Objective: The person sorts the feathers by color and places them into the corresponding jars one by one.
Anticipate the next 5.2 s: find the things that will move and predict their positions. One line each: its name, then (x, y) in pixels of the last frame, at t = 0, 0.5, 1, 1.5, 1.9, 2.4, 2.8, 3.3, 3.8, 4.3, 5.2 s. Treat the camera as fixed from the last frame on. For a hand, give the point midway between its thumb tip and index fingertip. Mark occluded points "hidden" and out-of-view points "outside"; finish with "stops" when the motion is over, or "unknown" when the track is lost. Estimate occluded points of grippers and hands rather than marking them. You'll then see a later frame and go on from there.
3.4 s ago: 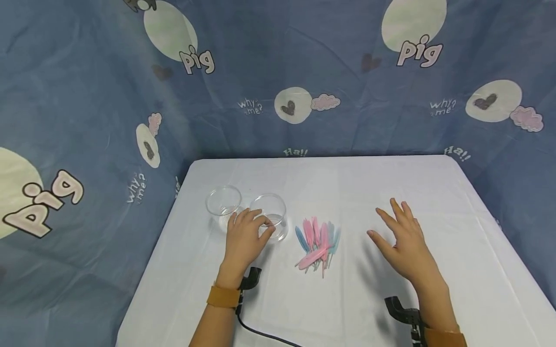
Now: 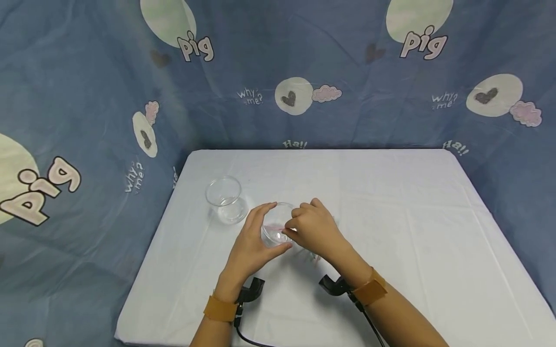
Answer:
clear plastic jar: (281, 226) (280, 226) (276, 227) (274, 227) (274, 228) (275, 227) (276, 228) (285, 233) (287, 236) (286, 239) (275, 239)
pink feather: (275, 228) (275, 232) (273, 234) (271, 235) (271, 235) (272, 235) (273, 236) (279, 241) (280, 244) (280, 245) (274, 245)
pink feather: (315, 224) (315, 224) (315, 224) (315, 224) (302, 229) (308, 210) (298, 225) (282, 233) (281, 236) (280, 239) (274, 241)
left hand: (276, 224) (274, 225) (270, 225) (267, 226) (267, 226) (269, 226) (270, 226) (279, 233) (283, 236) (283, 238) (267, 234)
right hand: (278, 229) (280, 227) (313, 243) (306, 250) (310, 244) (321, 230) (313, 237) (294, 241) (287, 240) (283, 240) (308, 264)

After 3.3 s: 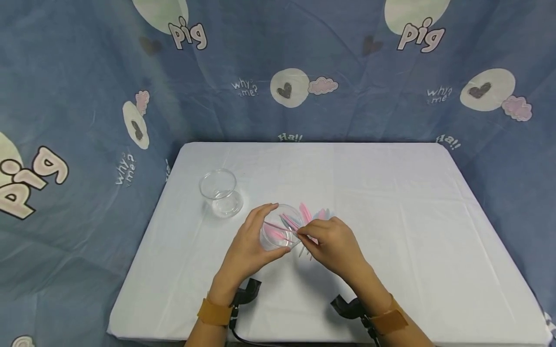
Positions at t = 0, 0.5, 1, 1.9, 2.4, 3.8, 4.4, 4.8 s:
clear plastic jar: (281, 227) (283, 230) (283, 233) (271, 233) stops
pink feather: (319, 224) (319, 224) (319, 224) (319, 224) (298, 231) (271, 225) (260, 233) (261, 238)
left hand: (276, 227) (279, 230) (279, 232) (263, 228) (260, 228) (261, 229) (259, 227) (265, 229)
right hand: (291, 235) (284, 234) (280, 234) (303, 257) (311, 254) (290, 226) (270, 227) (268, 230)

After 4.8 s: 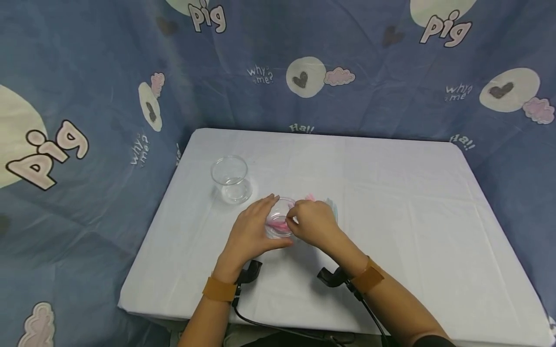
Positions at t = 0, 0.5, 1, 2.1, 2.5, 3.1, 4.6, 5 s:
pink feather: (314, 204) (314, 204) (314, 204) (310, 206) (319, 203) (305, 205) (275, 223) (279, 225)
right hand: (280, 219) (303, 198) (312, 217) (312, 223) (318, 215) (311, 209) (276, 218) (288, 204)

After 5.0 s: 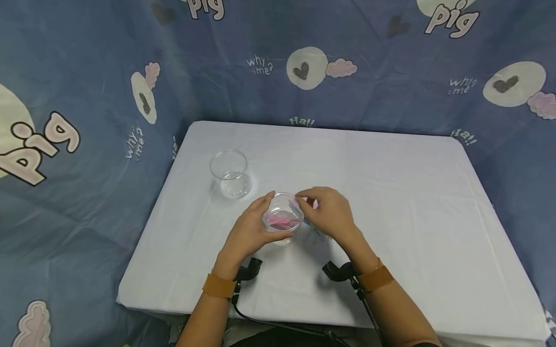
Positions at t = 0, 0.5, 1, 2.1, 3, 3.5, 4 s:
pink feather: (312, 203) (312, 203) (306, 207) (306, 214) (278, 217) stops
right hand: (289, 199) (318, 213) (314, 219) (319, 218) (281, 211) (280, 211) (292, 190)

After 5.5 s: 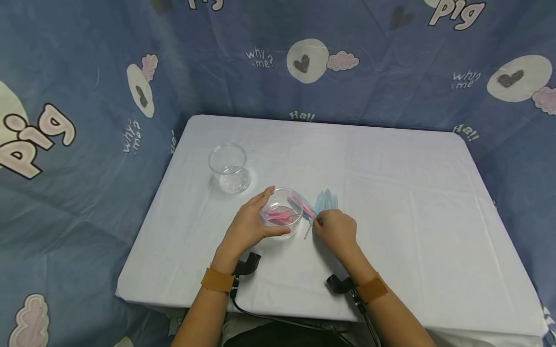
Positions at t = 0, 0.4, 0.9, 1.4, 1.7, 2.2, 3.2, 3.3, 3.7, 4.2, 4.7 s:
pink feather: (304, 206) (304, 206) (317, 205) (293, 208) (282, 206) (274, 209) (280, 215) stops
right hand: (309, 222) (313, 219) (325, 207) (303, 214) (289, 208) (279, 207) (295, 193) (305, 194) (308, 214) (310, 218) (310, 220)

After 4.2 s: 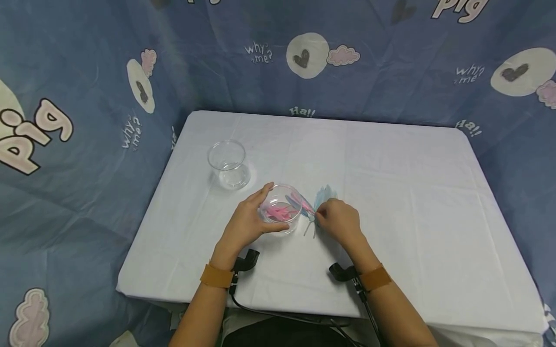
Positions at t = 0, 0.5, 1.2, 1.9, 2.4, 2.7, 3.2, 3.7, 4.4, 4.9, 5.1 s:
pink feather: (302, 202) (303, 203) (305, 206) (303, 205) (284, 216) (278, 215) stops
right hand: (309, 215) (310, 217) (317, 212) (322, 205) (291, 211) (282, 213) (277, 215) (281, 208) (306, 220) (308, 216) (313, 212)

